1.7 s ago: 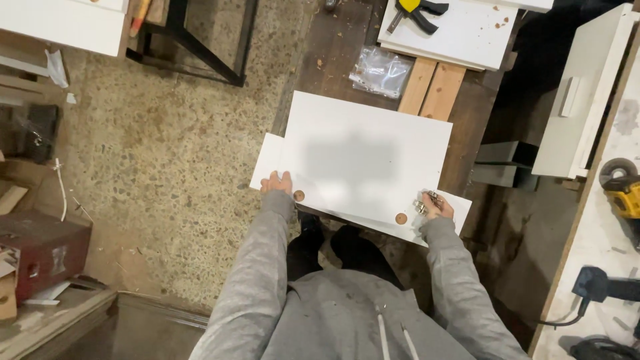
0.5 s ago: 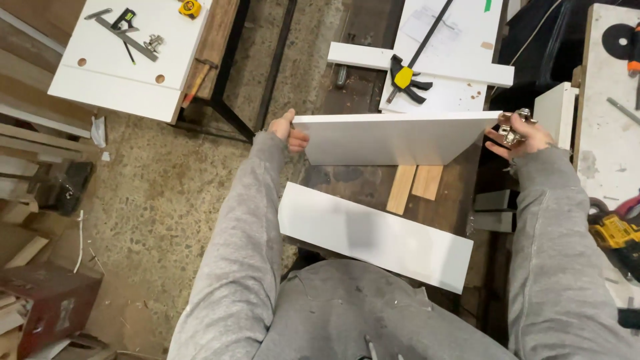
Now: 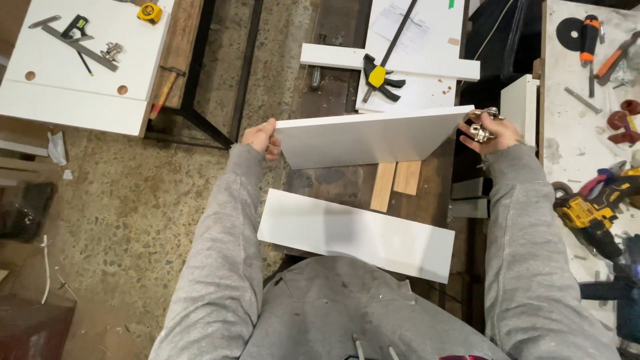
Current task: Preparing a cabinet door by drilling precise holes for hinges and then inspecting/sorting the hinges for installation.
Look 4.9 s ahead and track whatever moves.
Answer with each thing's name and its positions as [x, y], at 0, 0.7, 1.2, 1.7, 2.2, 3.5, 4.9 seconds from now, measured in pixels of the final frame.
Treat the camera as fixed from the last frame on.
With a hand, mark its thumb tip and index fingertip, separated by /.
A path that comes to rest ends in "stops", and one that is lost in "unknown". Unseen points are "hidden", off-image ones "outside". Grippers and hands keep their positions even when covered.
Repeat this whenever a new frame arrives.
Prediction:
white cabinet door with two hinge holes: [368, 138] [381, 173] [366, 196] [372, 181] stops
silver cabinet hinge: [483, 125] [501, 193] [453, 250] [404, 239] [233, 230] outside outside
left hand: [271, 120]/[279, 131] [292, 184]/[290, 186] [298, 229]/[288, 217] [285, 235]/[277, 223] [184, 246]/[182, 229] outside outside
right hand: [484, 113]/[476, 112] [505, 182]/[489, 177] [456, 240]/[447, 239] [398, 237]/[398, 233] [230, 238]/[226, 225] [158, 73]/[171, 68] outside

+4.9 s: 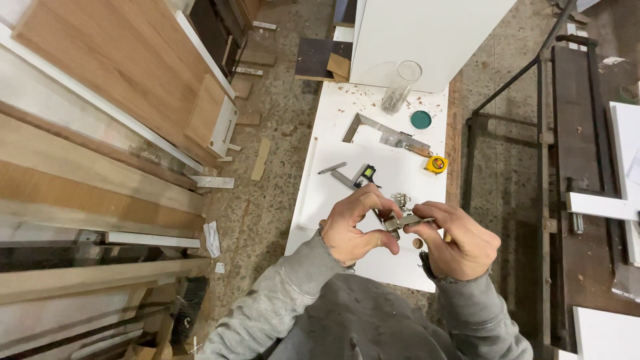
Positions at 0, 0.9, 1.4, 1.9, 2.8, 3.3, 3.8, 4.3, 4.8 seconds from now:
silver cabinet hinge: [404, 222] [409, 218] [375, 203] [358, 192] [349, 208] [353, 201] [354, 199] [348, 196] [348, 202]
left hand: [402, 253]/[394, 216] [393, 237]/[383, 234] [347, 206]/[342, 209] [333, 187]/[343, 170] [303, 192]/[370, 170] [308, 180]/[370, 180] [309, 190]/[359, 169] [303, 163]/[344, 172] [292, 164]/[360, 174]
right hand: [407, 221]/[421, 209] [434, 218]/[430, 202] [398, 229]/[398, 193] [373, 212]/[368, 195] [364, 216]/[362, 199] [360, 210]/[365, 189] [361, 208]/[368, 186] [365, 220]/[370, 188] [373, 204]/[368, 190]

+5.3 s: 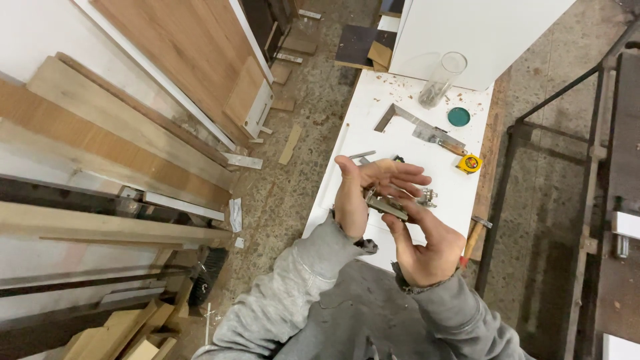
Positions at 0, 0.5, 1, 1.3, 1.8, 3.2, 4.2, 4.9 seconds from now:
silver cabinet hinge: [385, 205] [388, 194] [377, 201] [324, 220] [311, 223] [373, 238] [395, 246] [388, 223]
silver cabinet hinge: [427, 197] [427, 197] [427, 197] [427, 197] [396, 172] [407, 179] [434, 177] [424, 152]
left hand: [340, 160]/[420, 173] [318, 162]/[403, 165] [355, 178]/[374, 187] [307, 187]/[322, 210] [307, 182]/[319, 200] [400, 200]/[396, 217] [417, 211]/[406, 221] [395, 167]/[410, 196]
right hand: [390, 217]/[400, 199] [393, 207]/[405, 195] [376, 217]/[388, 194] [395, 215]/[404, 204] [397, 192]/[402, 185] [420, 196]/[420, 179] [476, 174]/[436, 177] [461, 179]/[426, 169]

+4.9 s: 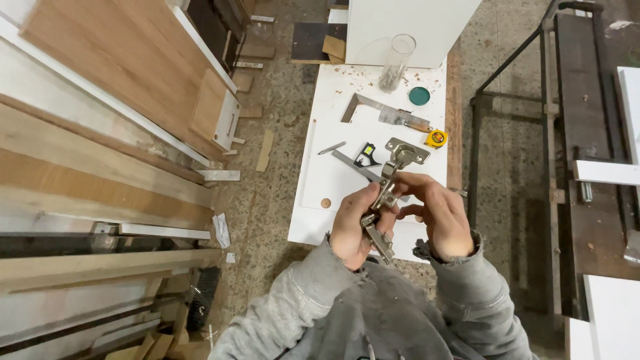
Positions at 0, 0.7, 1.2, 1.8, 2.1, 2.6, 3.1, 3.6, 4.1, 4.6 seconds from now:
silver cabinet hinge: [378, 240] [419, 243] [543, 335] outside outside hidden hidden hidden hidden outside
silver cabinet hinge: [394, 175] [504, 211] outside hidden hidden hidden hidden hidden hidden hidden
left hand: [372, 184]/[392, 208] [408, 195]/[438, 219] [534, 311]/[563, 310] outside unknown
right hand: [436, 183]/[402, 177] [500, 223]/[486, 208] outside/[582, 341] outside outside unknown

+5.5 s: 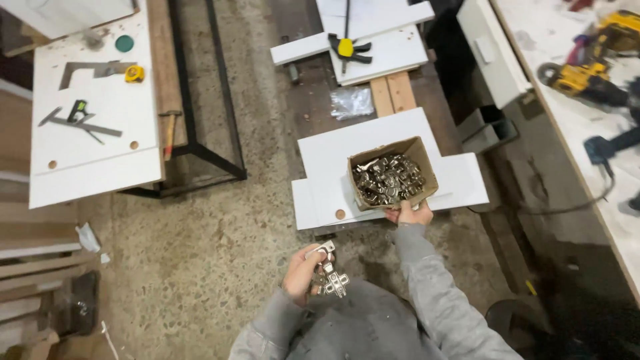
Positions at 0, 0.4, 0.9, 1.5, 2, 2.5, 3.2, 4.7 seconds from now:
silver cabinet hinge: [320, 284] [298, 235] [318, 216] [322, 198] [345, 185] [354, 183] [357, 192] [358, 197]
silver cabinet hinge: [329, 269] [305, 222] [319, 196] [325, 183] [345, 163] [347, 161] [357, 170] [361, 172]
cardboard box of hinges: [391, 175] [363, 156] stops
silver cabinet hinge: hidden hidden hidden [367, 143] [376, 143] [375, 135] [399, 126] [386, 167]
left hand: [323, 251]/[330, 255] [295, 211]/[303, 211] [304, 193]/[313, 191] [319, 170]/[326, 168] [341, 146]/[351, 147] [352, 150]/[352, 146] [340, 145]/[362, 141] [363, 154]/[367, 156]
right hand: [403, 200]/[410, 192] [399, 180]/[401, 184] [357, 172]/[368, 165] [388, 140]/[389, 134] [401, 143]/[402, 137] [399, 132]/[405, 121] [406, 122]/[389, 97] [374, 206]/[372, 181]

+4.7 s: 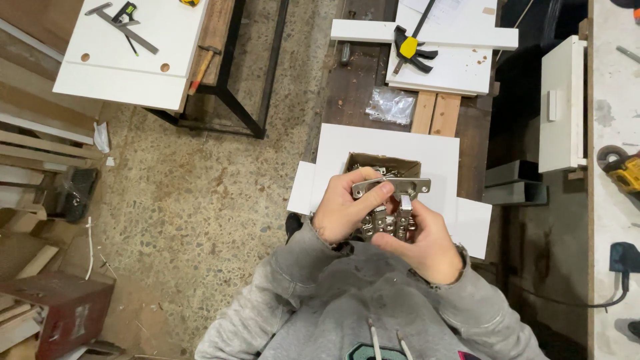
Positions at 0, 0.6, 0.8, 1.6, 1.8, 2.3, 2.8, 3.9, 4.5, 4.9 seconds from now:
silver cabinet hinge: [366, 228] [337, 195] [342, 204] hidden hidden hidden hidden hidden hidden hidden
silver cabinet hinge: [378, 205] [490, 225] [485, 233] [482, 239] [483, 239] [486, 238] [490, 234] [496, 234] [495, 227] [474, 196]
silver cabinet hinge: [405, 205] [493, 210] [483, 219] [467, 228] [466, 228] [466, 228] [468, 227] [465, 228] [461, 223] [441, 191]
silver cabinet hinge: hidden hidden hidden hidden hidden hidden hidden hidden [395, 186] [414, 185]
left hand: [386, 189]/[389, 191] [335, 169]/[346, 171] [340, 188]/[347, 185] [371, 197]/[375, 191] [371, 195]/[373, 194] [372, 194]/[386, 190] [385, 192]/[385, 189] [381, 189]/[390, 183] [389, 177]/[388, 176] [401, 171]/[401, 172]
right hand: [379, 239]/[386, 213] [481, 231]/[482, 213] [475, 239]/[475, 217] [460, 244]/[460, 228] [459, 244]/[460, 229] [458, 242]/[458, 227] [453, 236]/[457, 227] [465, 242]/[474, 236] [462, 238]/[472, 232] [433, 208]/[449, 197]

